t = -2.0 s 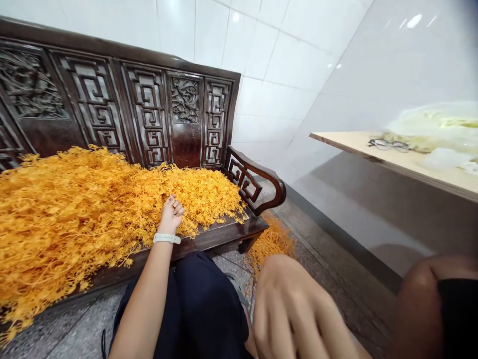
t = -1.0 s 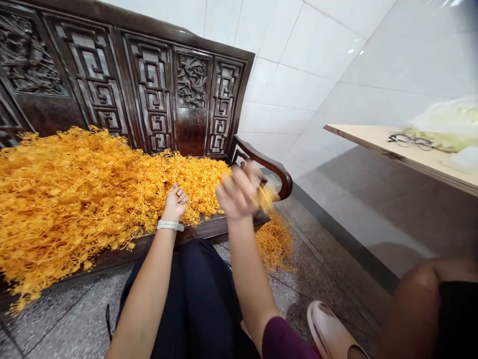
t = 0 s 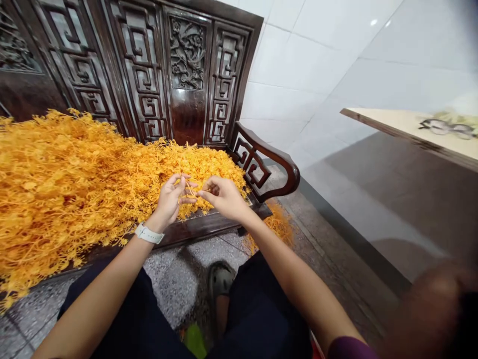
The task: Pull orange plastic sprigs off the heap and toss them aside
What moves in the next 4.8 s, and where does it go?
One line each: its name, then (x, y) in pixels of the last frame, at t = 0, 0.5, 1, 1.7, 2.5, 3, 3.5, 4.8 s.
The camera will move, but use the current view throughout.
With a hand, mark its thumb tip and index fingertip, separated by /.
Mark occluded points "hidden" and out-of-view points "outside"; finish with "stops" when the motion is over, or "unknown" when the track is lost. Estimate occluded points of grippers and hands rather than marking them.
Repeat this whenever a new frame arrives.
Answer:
orange plastic sprig: (187, 191) (207, 207) (221, 193) (198, 205) (188, 209) (193, 211) (191, 210) (189, 207)
left hand: (187, 179)/(188, 179) (202, 219)/(203, 210) (201, 206)/(198, 197) (200, 199)/(194, 192) (185, 192)/(185, 189) (191, 195)/(187, 196) (197, 197)/(190, 195) (188, 189)/(182, 194)
right hand: (199, 193)/(205, 194) (243, 173)/(248, 176) (259, 170)/(263, 174) (201, 202)/(203, 203) (283, 219)/(272, 238) (222, 178)/(218, 179) (203, 203)/(206, 205) (200, 201)/(197, 202)

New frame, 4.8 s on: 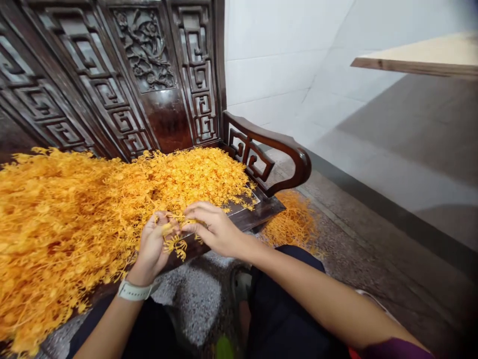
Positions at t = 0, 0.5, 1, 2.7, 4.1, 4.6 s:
orange plastic sprig: (174, 237) (161, 234) (162, 231) (165, 226) (160, 233) (163, 228)
left hand: (170, 214)/(167, 219) (159, 210)/(152, 214) (155, 206)/(157, 210) (160, 208)/(160, 210) (152, 205)/(152, 209) (154, 204)/(156, 210)
right hand: (184, 230)/(183, 229) outside unknown

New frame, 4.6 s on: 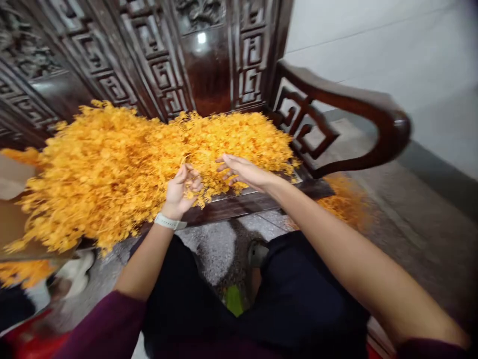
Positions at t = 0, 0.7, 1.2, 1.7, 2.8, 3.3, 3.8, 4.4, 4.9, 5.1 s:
orange plastic sprig: (196, 187) (193, 181) (154, 184) (195, 183) (187, 189) (194, 184) (176, 193) (187, 186) (183, 186) (202, 190)
left hand: (189, 164)/(190, 170) (180, 165)/(180, 169) (149, 167)/(146, 168) (186, 168)/(184, 173) (176, 167)/(185, 164) (182, 167)/(182, 162) (181, 177)/(170, 161) (186, 179)/(173, 166) (185, 173)/(175, 164) (202, 178)/(194, 170)
right hand: (220, 157)/(216, 166) (211, 176)/(221, 174) (243, 228)/(242, 227) (230, 152)/(232, 153) (236, 134)/(228, 151) (190, 190)/(197, 189) (189, 215)/(181, 229) unknown

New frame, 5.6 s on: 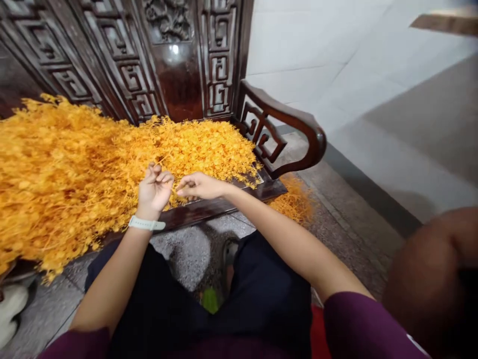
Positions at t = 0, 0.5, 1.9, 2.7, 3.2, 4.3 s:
orange plastic sprig: (169, 184) (149, 187) (166, 222) (157, 185) (157, 189) (192, 202)
left hand: (159, 169)/(149, 166) (142, 170)/(132, 164) (155, 203)/(151, 197) (146, 175)/(149, 177) (142, 171)/(149, 179) (188, 180)/(189, 192)
right hand: (176, 194)/(179, 193) (177, 189)/(178, 183) (230, 96)/(224, 120) (187, 159)/(187, 157) (168, 187)/(176, 187) (189, 161)/(183, 151)

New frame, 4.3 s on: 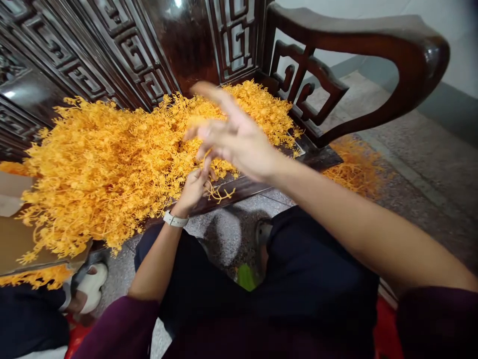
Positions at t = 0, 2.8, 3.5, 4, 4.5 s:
branched orange plastic sprig: hidden hidden (158, 131) (90, 58) (115, 136)
left hand: (208, 163)/(212, 177) (193, 167)/(196, 163) (165, 177)/(164, 166) (172, 174)/(172, 163) (117, 163)/(149, 152)
right hand: (201, 142)/(194, 129) (270, 218)/(272, 216) (150, 122)/(151, 120) (57, 4)/(78, 28) (113, 116)/(126, 120)

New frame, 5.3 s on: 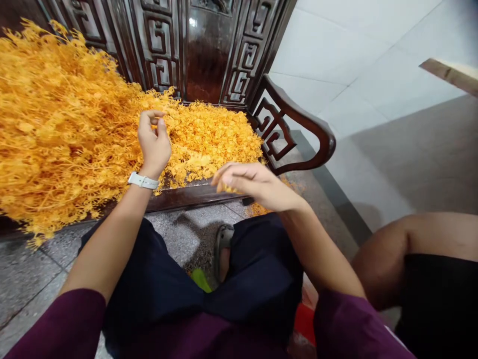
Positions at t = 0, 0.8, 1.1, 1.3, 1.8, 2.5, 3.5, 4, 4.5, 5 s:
branched orange plastic sprig: (170, 125) (248, 154) (197, 150) (179, 142) (171, 149) (208, 167) (191, 181) (179, 159) (193, 163) (205, 187)
left hand: (166, 117)/(167, 115) (195, 132)/(193, 145) (177, 140)/(178, 149) (165, 132)/(172, 143) (165, 129)/(158, 131) (208, 147)/(194, 152) (176, 139)/(170, 141) (170, 131)/(163, 142) (191, 152)/(178, 145) (225, 154)/(210, 166)
right hand: (223, 179)/(221, 193) (324, 137)/(311, 158) unknown

